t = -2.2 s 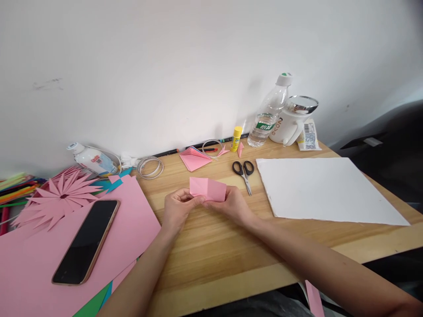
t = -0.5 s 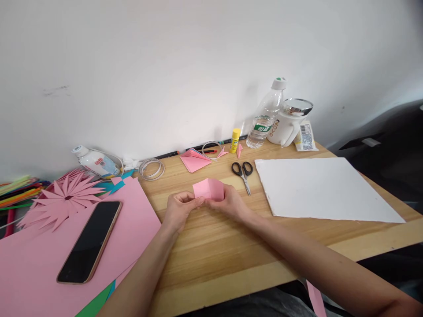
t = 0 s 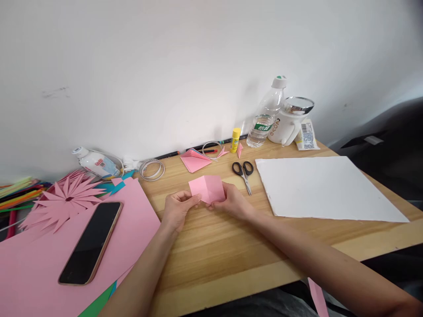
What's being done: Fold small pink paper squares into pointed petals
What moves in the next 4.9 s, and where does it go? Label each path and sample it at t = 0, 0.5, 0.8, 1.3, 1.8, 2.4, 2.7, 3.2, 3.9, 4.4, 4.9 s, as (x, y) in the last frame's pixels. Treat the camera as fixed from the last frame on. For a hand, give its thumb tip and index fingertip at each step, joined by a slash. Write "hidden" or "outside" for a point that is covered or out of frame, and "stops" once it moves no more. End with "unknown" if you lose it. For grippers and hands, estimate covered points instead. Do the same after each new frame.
small pink paper square: (207, 188) (208, 188) (208, 189) (203, 188) (196, 185) (205, 183) (205, 184) (206, 186) (208, 190) stops
left hand: (203, 197)/(198, 200) (207, 203)/(203, 199) (192, 194)/(190, 189) (201, 193)/(201, 199) (195, 189)/(196, 186) (204, 197)/(208, 189) (205, 196)/(209, 191) (207, 198)/(210, 194) (210, 201)/(209, 195) (210, 201)/(209, 196) (211, 203)/(210, 199)
right hand: (210, 206)/(207, 196) (205, 205)/(206, 198) (208, 205)/(209, 200) (206, 197)/(207, 187) (208, 201)/(201, 201) (207, 196)/(211, 196) (207, 199)/(213, 191) (207, 200)/(214, 187) (206, 199)/(211, 192) (207, 197)/(211, 190) (209, 200)/(207, 185)

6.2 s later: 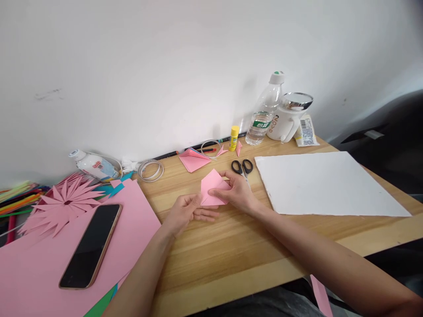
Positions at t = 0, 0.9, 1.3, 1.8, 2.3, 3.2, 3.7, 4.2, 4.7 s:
small pink paper square: (213, 188) (209, 183) (207, 183) (205, 182) (205, 190) (200, 190) stops
left hand: (204, 193)/(212, 202) (209, 196)/(208, 200) (208, 195)/(208, 199) (204, 194)/(204, 196) (201, 195)/(196, 202) (195, 188)/(194, 183) (198, 190)/(196, 181) (208, 199)/(204, 182) (203, 194)/(204, 187)
right hand: (210, 193)/(212, 179) (209, 200)/(210, 183) (209, 201)/(211, 184) (213, 198)/(211, 181) (217, 192)/(209, 190) (205, 208)/(202, 202) (205, 205)/(204, 202) (209, 193)/(210, 195) (206, 199)/(209, 195)

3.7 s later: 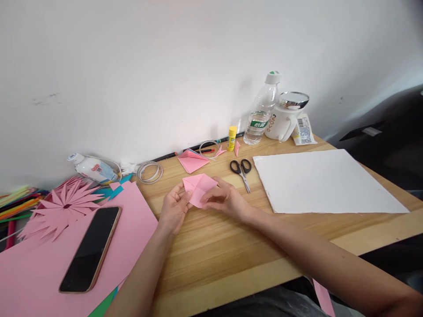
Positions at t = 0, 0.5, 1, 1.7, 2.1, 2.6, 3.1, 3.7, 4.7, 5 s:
left hand: (196, 191)/(194, 182) (207, 200)/(202, 183) (202, 195)/(203, 188) (202, 195)/(204, 191) (203, 196)/(204, 197) (204, 197)/(206, 197) (206, 198)/(208, 199) (206, 199)/(208, 199) (204, 197)/(205, 194) (205, 199)/(205, 195)
right hand: (204, 206)/(203, 203) (207, 194)/(209, 196) (205, 200)/(208, 196) (203, 201)/(205, 197) (204, 200)/(206, 198) (203, 203)/(204, 196) (204, 202)/(204, 196) (204, 203)/(205, 195) (211, 194)/(212, 174) (209, 202)/(208, 177)

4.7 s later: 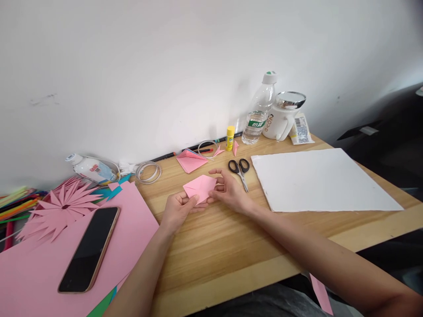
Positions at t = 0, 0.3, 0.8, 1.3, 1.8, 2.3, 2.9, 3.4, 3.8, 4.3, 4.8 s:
small pink paper square: (200, 188) (203, 189) (203, 192) (205, 188) (204, 187) (200, 186) (195, 193) (194, 195) (194, 195) (195, 188) (194, 186)
left hand: (202, 197)/(203, 194) (203, 199)/(203, 195) (207, 205)/(205, 199) (207, 207)/(207, 195) (204, 198)/(203, 199) (196, 195)/(195, 195) (189, 189)/(182, 186) (190, 191)/(190, 185) (192, 193)/(192, 185) (196, 194)/(195, 184) (200, 198)/(194, 183)
right hand: (209, 193)/(210, 174) (207, 202)/(206, 177) (208, 204)/(205, 181) (209, 200)/(208, 178) (208, 200)/(207, 179) (206, 195)/(206, 178) (205, 195)/(201, 197) (205, 205)/(197, 201) (201, 208)/(200, 202) (201, 198)/(206, 198) (201, 198)/(206, 197)

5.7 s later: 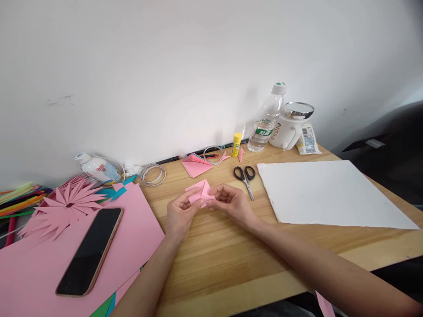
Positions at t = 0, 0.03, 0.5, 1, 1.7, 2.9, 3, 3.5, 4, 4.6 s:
left hand: (206, 204)/(200, 189) (206, 204)/(200, 190) (207, 202)/(202, 190) (206, 201)/(203, 190) (207, 203)/(204, 188) (208, 203)/(204, 192) (208, 203)/(205, 192) (204, 201)/(201, 190) (207, 202)/(204, 188) (210, 204)/(206, 195)

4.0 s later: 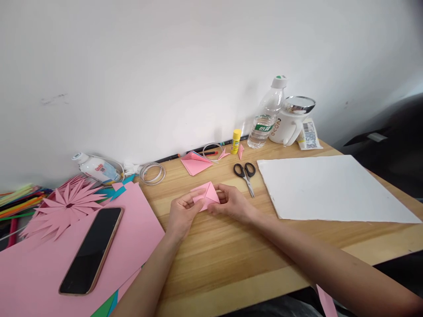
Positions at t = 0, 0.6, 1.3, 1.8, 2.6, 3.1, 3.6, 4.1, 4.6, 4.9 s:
left hand: (207, 200)/(203, 187) (210, 203)/(206, 193) (207, 205)/(203, 192) (194, 192)/(196, 186) (201, 198)/(198, 193) (198, 202)/(204, 201) (203, 199)/(204, 200) (203, 201)/(205, 202) (206, 205)/(208, 209) (205, 205)/(207, 210)
right hand: (208, 210)/(206, 194) (208, 206)/(208, 191) (211, 206)/(209, 192) (213, 209)/(208, 200) (214, 191)/(211, 191) (213, 200)/(212, 199) (212, 196)/(211, 199) (216, 198)/(210, 200) (210, 205)/(211, 208) (210, 203)/(212, 205)

